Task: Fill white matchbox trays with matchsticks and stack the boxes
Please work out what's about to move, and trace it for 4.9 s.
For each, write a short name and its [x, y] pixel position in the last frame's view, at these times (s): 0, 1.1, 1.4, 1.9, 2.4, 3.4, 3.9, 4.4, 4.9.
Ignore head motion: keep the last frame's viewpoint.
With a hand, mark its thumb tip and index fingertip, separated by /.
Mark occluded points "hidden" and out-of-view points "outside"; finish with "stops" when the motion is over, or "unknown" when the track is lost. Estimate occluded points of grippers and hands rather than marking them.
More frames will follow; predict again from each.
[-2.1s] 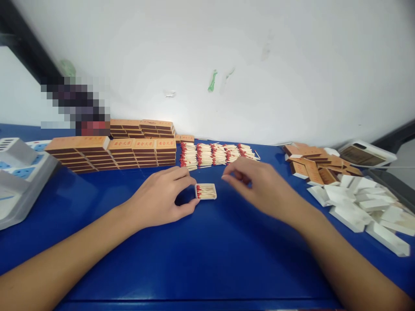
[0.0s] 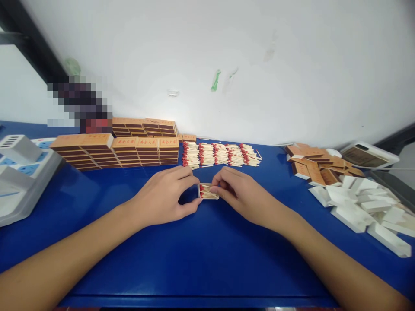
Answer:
left hand: [199, 197]/[199, 188] [199, 197]/[199, 188] [198, 197]/[198, 188] [198, 197]/[199, 187] [198, 197]/[199, 188] [201, 202]/[198, 199] [200, 199]/[198, 190] stops
right hand: [214, 188]/[217, 192] [216, 190]/[217, 195] [218, 194]/[219, 194] [226, 185]/[227, 189] [219, 189]/[218, 192] [202, 199]/[203, 203] [212, 185]/[214, 190] [213, 194]/[209, 193] [217, 191]/[215, 192]

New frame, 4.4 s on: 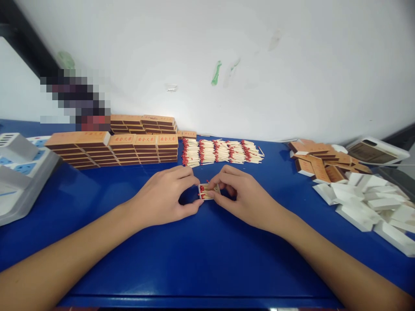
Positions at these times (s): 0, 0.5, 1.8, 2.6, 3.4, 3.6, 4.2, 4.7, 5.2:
red-tipped matchstick: hidden hidden [237, 166] [209, 191] hidden hidden hidden hidden hidden
red-tipped matchstick: hidden hidden hidden [239, 167] [236, 168] [234, 170] [211, 186] [214, 183] [217, 180]
right hand: [213, 192]/[209, 191] [217, 189]/[215, 190] [238, 165]/[243, 170] [217, 191]/[213, 193] [242, 168]/[246, 173] [240, 170]/[243, 175] [223, 186]/[224, 191] [226, 183]/[226, 187] [223, 182]/[228, 186]

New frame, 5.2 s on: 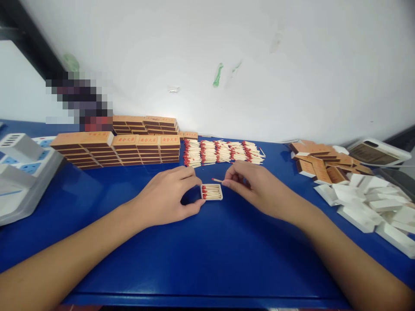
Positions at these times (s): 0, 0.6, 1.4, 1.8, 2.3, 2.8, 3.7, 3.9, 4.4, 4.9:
red-tipped matchstick: [219, 181] [211, 191] hidden hidden hidden hidden hidden hidden hidden hidden
red-tipped matchstick: hidden hidden hidden [236, 162] [237, 163] [210, 190] hidden hidden hidden hidden
red-tipped matchstick: hidden hidden hidden hidden hidden hidden [235, 168] [231, 173] [210, 189] hidden
right hand: [224, 182]/[229, 186] [215, 189]/[216, 191] [215, 191]/[213, 194] [242, 165]/[244, 168] [238, 164]/[243, 170] [213, 190]/[213, 192] [242, 167]/[244, 172] [239, 170]/[240, 176] [216, 187]/[216, 191] [216, 191]/[219, 190]

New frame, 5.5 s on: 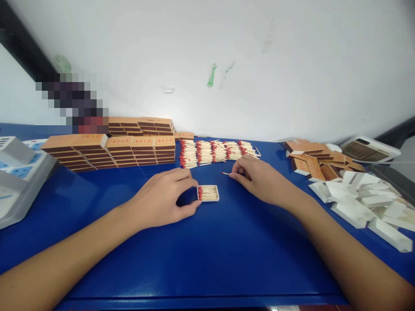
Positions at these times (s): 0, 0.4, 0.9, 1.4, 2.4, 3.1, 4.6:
red-tipped matchstick: [228, 174] [207, 190] hidden hidden hidden hidden hidden
red-tipped matchstick: hidden hidden hidden [219, 161] [207, 189] hidden hidden
right hand: [232, 174]/[236, 176] [214, 188]/[215, 191] [213, 187]/[210, 190] [222, 162]/[223, 163] [211, 188]/[213, 191] [212, 186]/[214, 189] [228, 166]/[224, 165]

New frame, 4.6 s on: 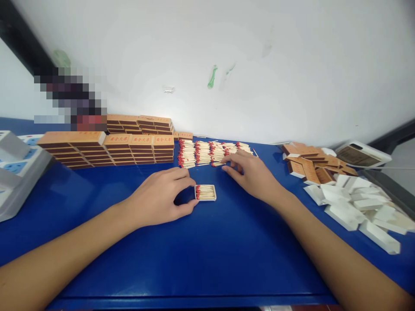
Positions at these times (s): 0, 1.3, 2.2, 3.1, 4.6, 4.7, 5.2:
red-tipped matchstick: [220, 164] [204, 190] hidden hidden hidden hidden hidden
right hand: [226, 167]/[222, 166] [211, 190]/[211, 193] [209, 190]/[207, 191] [209, 191]/[204, 191] [209, 188]/[209, 191] [209, 188]/[209, 190] [215, 175]/[215, 177]

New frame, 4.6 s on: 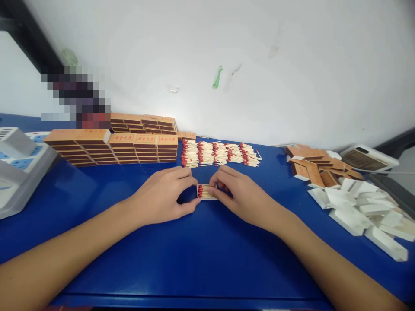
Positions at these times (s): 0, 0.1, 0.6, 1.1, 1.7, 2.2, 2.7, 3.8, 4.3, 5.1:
red-tipped matchstick: hidden hidden hidden [215, 169] [207, 189] hidden hidden hidden hidden hidden
red-tipped matchstick: hidden hidden hidden hidden hidden hidden [217, 174] [205, 191] hidden hidden
right hand: [212, 188]/[212, 191] [212, 189]/[212, 191] [218, 175]/[218, 177] [221, 172]/[224, 176] [211, 187]/[210, 189] [226, 167]/[225, 168] [220, 173]/[222, 178] [208, 193]/[210, 196] [210, 192]/[216, 198] [207, 188]/[209, 184]

